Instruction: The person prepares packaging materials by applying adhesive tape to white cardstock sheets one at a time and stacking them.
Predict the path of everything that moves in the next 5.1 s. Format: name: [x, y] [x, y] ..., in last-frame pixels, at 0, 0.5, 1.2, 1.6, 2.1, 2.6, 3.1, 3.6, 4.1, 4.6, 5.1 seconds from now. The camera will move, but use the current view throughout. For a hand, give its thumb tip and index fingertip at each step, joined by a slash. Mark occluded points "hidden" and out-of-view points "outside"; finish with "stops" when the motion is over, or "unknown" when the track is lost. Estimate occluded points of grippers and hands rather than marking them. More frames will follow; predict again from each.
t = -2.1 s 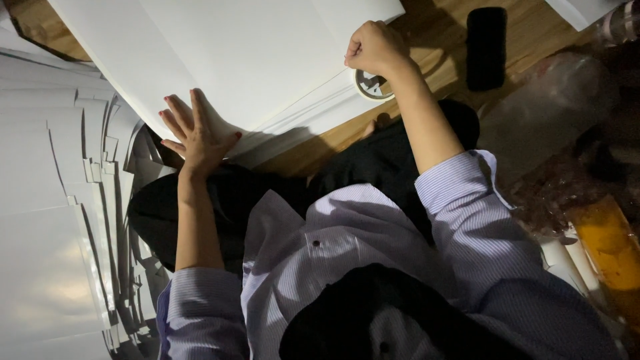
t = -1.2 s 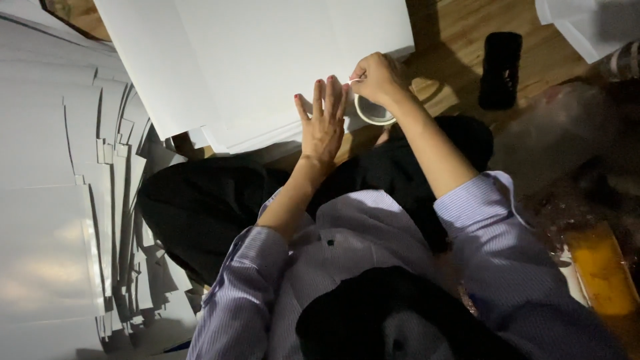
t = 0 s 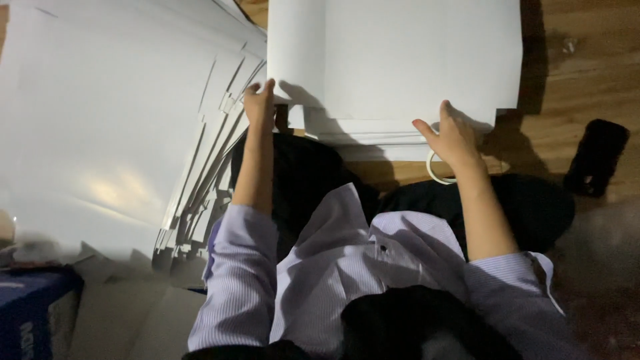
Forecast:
roll of white tape: [447, 164] [453, 164] [469, 159] [470, 160] [462, 155] [419, 165] [339, 138] [339, 138] [340, 137] [340, 138] hidden
white cardstock sheet: [395, 50] [343, 49] [167, 129] stops
white cardstock sheet: hidden hidden [402, 62] [402, 62] [400, 56] [397, 84] stops
left hand: [276, 79]/[259, 83] [206, 61]/[204, 41] [97, 211]/[66, 247] [303, 106]/[290, 98] [348, 118]/[314, 106] [290, 126]/[291, 120] [314, 143]/[307, 147] [314, 141]/[309, 144] [315, 139]/[307, 142] [317, 140]/[308, 143] [328, 136]/[320, 135]
right hand: [416, 122]/[448, 103] [451, 117]/[486, 94] [515, 120]/[528, 120] [519, 123]/[523, 123] [497, 113]/[497, 114] [421, 138]/[419, 139] [330, 134]/[335, 134] stops

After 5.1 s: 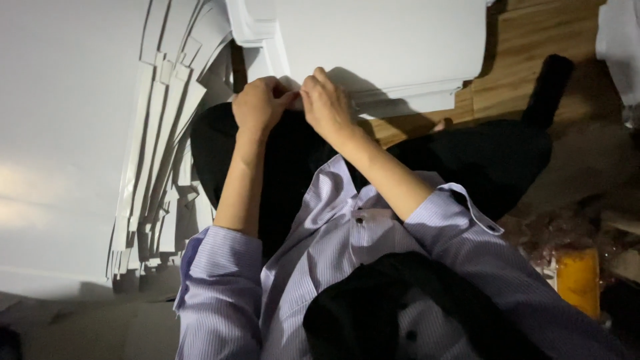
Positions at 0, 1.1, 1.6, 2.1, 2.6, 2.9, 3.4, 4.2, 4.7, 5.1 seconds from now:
roll of white tape: hidden [498, 86] [503, 92] [498, 93] [493, 92] [495, 92] [497, 92] [485, 87] [472, 96] [474, 85]
left hand: [294, 94]/[283, 93] [294, 106]/[283, 102] [301, 109]/[292, 105] [298, 109]/[287, 105] [297, 109]/[289, 106] [292, 110]/[283, 105] [290, 108]/[280, 103] [281, 104]/[262, 81] [378, 135]/[375, 91] [387, 116]/[369, 70]
right hand: [303, 90]/[308, 96] [485, 81]/[487, 82] [487, 75]/[489, 80] [488, 73]/[488, 77] [482, 73]/[484, 76] [482, 73]/[486, 75] [485, 72]/[488, 76] [475, 72]/[479, 73] [465, 77]/[469, 80] [466, 67]/[470, 69]

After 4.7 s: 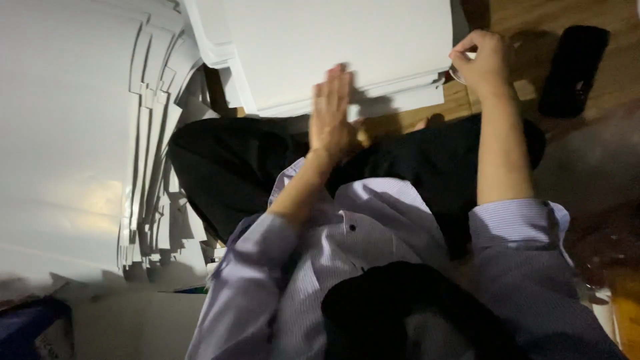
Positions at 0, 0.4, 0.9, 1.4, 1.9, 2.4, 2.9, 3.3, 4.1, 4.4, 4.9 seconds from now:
roll of white tape: [464, 69] [469, 58] [475, 55] [473, 59] [463, 92] [441, 79] [445, 99] [473, 68] [440, 90] [377, 91] [344, 87]
white cardstock sheet: [335, 42] [335, 42] [335, 42] [335, 42] [335, 42] [333, 3] outside outside [316, 5] outside outside
left hand: [362, 118]/[349, 73] [367, 97]/[334, 54] [434, 103]/[451, 48] [429, 67]/[447, 47] [415, 90]/[428, 61] [276, 74]/[237, 65] [326, 58]/[317, 58] [242, 63]/[225, 64] [214, 48]/[190, 25] [260, 65]/[248, 43] [299, 106]/[299, 69]
right hand: [455, 51]/[458, 52] [458, 40]/[462, 41] [466, 39]/[465, 40] [458, 49]/[461, 50] [433, 54]/[471, 8] [407, 90]/[427, 42] [413, 77]/[428, 44] [498, 20]/[491, 11] [430, 79]/[428, 79] [362, 85]/[362, 79] [316, 69]/[320, 65]

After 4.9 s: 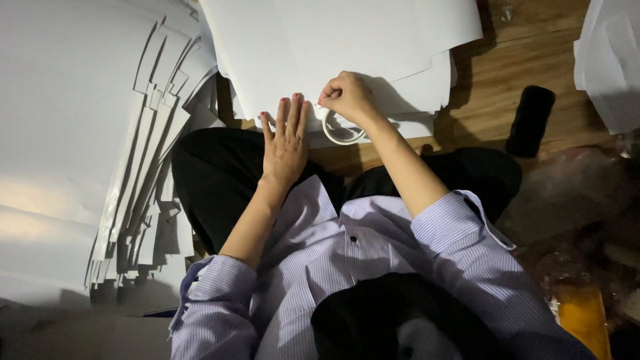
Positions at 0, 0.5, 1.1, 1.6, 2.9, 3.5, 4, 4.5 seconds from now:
roll of white tape: [344, 124] [344, 124] [344, 124] [353, 120] [463, 85] [459, 86] [459, 87] [455, 90]
left hand: [301, 137]/[307, 104] [302, 137]/[308, 102] [301, 138]/[316, 104] [307, 135]/[318, 104] [300, 135]/[329, 105] [302, 134]/[329, 105] [301, 135]/[328, 106] [349, 127]/[344, 84]
right hand: [319, 105]/[324, 102] [328, 99]/[327, 106] [325, 98]/[324, 102] [323, 103]/[325, 91] [445, 65]/[444, 67] [447, 65]/[444, 64] [448, 67]/[446, 66] [439, 63]/[448, 63]

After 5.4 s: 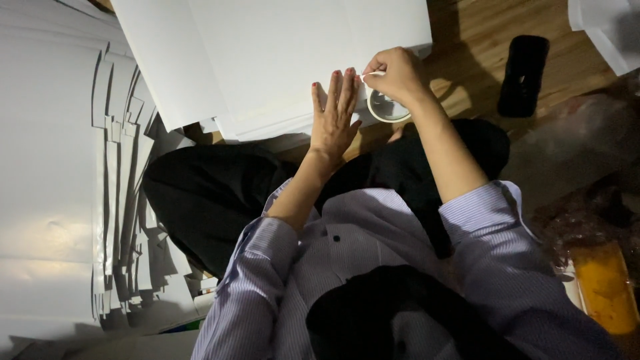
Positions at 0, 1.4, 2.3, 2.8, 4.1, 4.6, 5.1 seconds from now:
roll of white tape: [389, 102] [383, 156] [373, 162] [390, 139] [367, 66] [367, 66] [445, 92]
white cardstock sheet: [275, 50] [280, 41] outside outside outside stops
left hand: [361, 122]/[358, 78] [159, 114]/[156, 135] [10, 275]/outside [55, 297]/[84, 281] [245, 140]/[205, 116] [249, 141]/[211, 114] [332, 135]/[335, 97]
right hand: [366, 78]/[364, 79] [345, 125]/[350, 87] [349, 118]/[361, 87] [402, 90]/[423, 77] [377, 73]/[410, 44] [371, 76]/[401, 53] [462, 84]/[465, 76]

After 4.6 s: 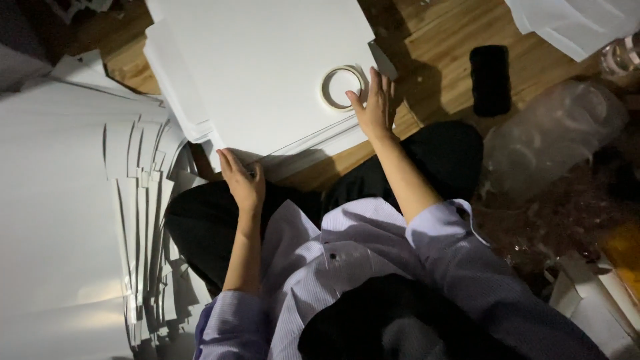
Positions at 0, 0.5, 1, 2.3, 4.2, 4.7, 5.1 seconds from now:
roll of white tape: [343, 88] [413, 97] [391, 118] [302, 150] [285, 116] [280, 115] [270, 115]
left hand: [256, 165]/[223, 147] [324, 149]/[319, 115] [335, 142]/[327, 112] [243, 165]/[234, 152] [293, 140]/[280, 114] [294, 140]/[279, 113] [285, 144]/[267, 116]
right hand: [348, 95]/[368, 73] [426, 87]/[427, 81] [402, 97]/[400, 93] [282, 138]/[285, 138] unknown

